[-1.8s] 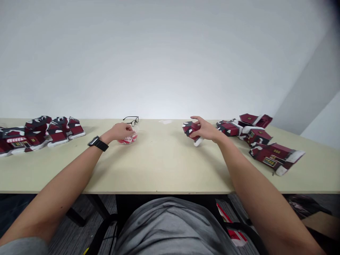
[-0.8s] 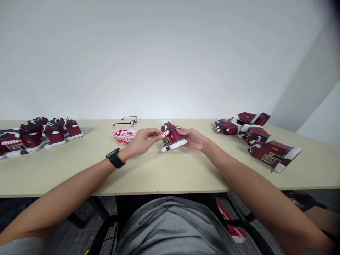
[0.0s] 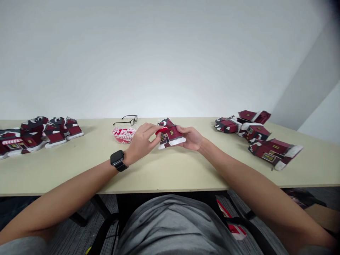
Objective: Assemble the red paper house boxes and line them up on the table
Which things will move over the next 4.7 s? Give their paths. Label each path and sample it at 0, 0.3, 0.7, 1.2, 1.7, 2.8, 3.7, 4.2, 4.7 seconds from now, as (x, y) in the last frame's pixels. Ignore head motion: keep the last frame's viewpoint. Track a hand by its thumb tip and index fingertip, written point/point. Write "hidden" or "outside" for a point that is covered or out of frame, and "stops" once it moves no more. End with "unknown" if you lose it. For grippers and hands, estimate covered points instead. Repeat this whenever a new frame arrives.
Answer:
red paper house box: (170, 134) (172, 130) (170, 132) (169, 135) (169, 136) (168, 136) (115, 153) (53, 134) (53, 135)
left hand: (159, 134)/(163, 129) (158, 131)/(159, 131) (159, 132)/(160, 131) (158, 134)/(159, 134) (159, 135)/(159, 134) (157, 135)/(159, 136) (118, 143)/(118, 134) (74, 141)/(71, 140) unknown
right hand: (175, 126)/(167, 128) (179, 129)/(168, 122) (176, 128)/(166, 127) (174, 129)/(166, 129) (173, 130)/(166, 130) (171, 130)/(164, 131) (166, 135)/(165, 128) (166, 136)/(165, 129) (182, 123)/(182, 118)

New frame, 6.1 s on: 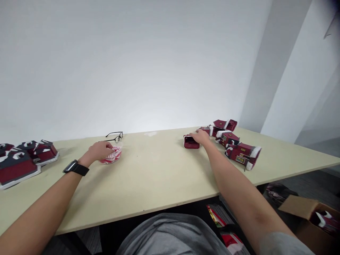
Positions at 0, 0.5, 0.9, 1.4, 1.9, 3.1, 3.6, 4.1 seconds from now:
red paper house box: (191, 142) (186, 144) (186, 144) (188, 144) (167, 142) (171, 143) (156, 150) (150, 152)
red and white striped paper awning: hidden hidden hidden hidden (111, 140) (121, 137) (148, 152) (147, 156)
left hand: (113, 150)/(112, 151) (113, 147)/(113, 146) (113, 149)/(109, 150) (113, 149)/(108, 154) (112, 143)/(110, 145) (125, 138)/(124, 139) (150, 156)/(151, 155) (148, 152)/(147, 156)
right hand: (191, 134)/(195, 134) (181, 137)/(187, 134) (178, 138)/(187, 131) (183, 145)/(187, 133) (166, 143)/(169, 134) (170, 151)/(170, 138) (156, 160)/(156, 144) (150, 165)/(151, 146)

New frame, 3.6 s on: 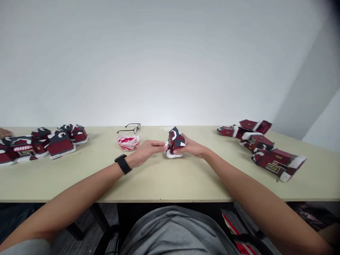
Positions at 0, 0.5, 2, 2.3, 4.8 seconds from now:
red paper house box: (175, 142) (170, 144) (166, 147) (166, 146) (79, 139)
red paper house box: (257, 142) (257, 142) (257, 142) (257, 142) (238, 140)
left hand: (168, 148)/(169, 147) (167, 144)/(165, 148) (162, 149)/(158, 149) (166, 142)/(163, 134) unknown
right hand: (173, 153)/(173, 137) (167, 157)/(169, 139) (163, 163)/(165, 140) (163, 159)/(165, 139) (227, 138)/(231, 128)

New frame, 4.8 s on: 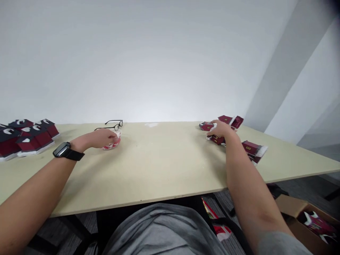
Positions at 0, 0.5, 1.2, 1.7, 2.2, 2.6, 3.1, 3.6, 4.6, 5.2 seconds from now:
red paper house box: (217, 135) (175, 136) (169, 137) (168, 140) (162, 139) (152, 147) (149, 150) stops
red and white striped paper awning: hidden hidden hidden (113, 134) (130, 130) (147, 140) (152, 141) (152, 142) (149, 140) (149, 144)
right hand: (208, 133)/(211, 124) (181, 139)/(180, 125) (171, 134)/(173, 122) (169, 142)/(171, 135) (163, 139)/(162, 135) (154, 145)/(152, 142) (151, 147)/(148, 144) (152, 148)/(148, 145) (153, 142)/(148, 139) (152, 147)/(148, 141)

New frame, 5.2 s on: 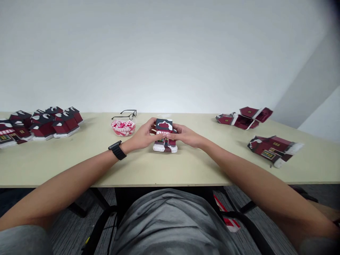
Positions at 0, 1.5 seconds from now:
red paper house box: (165, 135) (63, 130)
left hand: (167, 135)/(163, 126) (72, 127)/(71, 121)

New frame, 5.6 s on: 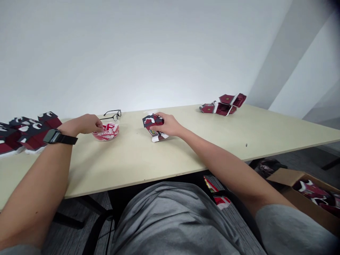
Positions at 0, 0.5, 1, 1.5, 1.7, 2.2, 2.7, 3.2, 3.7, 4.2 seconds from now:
red paper house box: (155, 127) (155, 127) (155, 126) (154, 123) (155, 119) (151, 119) stops
red and white striped paper awning: hidden hidden (102, 119) (138, 121) (143, 121) stops
right hand: (151, 129)/(152, 119) (151, 128)/(152, 119) (151, 129)/(152, 119) (150, 124)/(155, 114) (151, 121)/(157, 110) (147, 123)/(154, 108) (147, 123)/(152, 107) stops

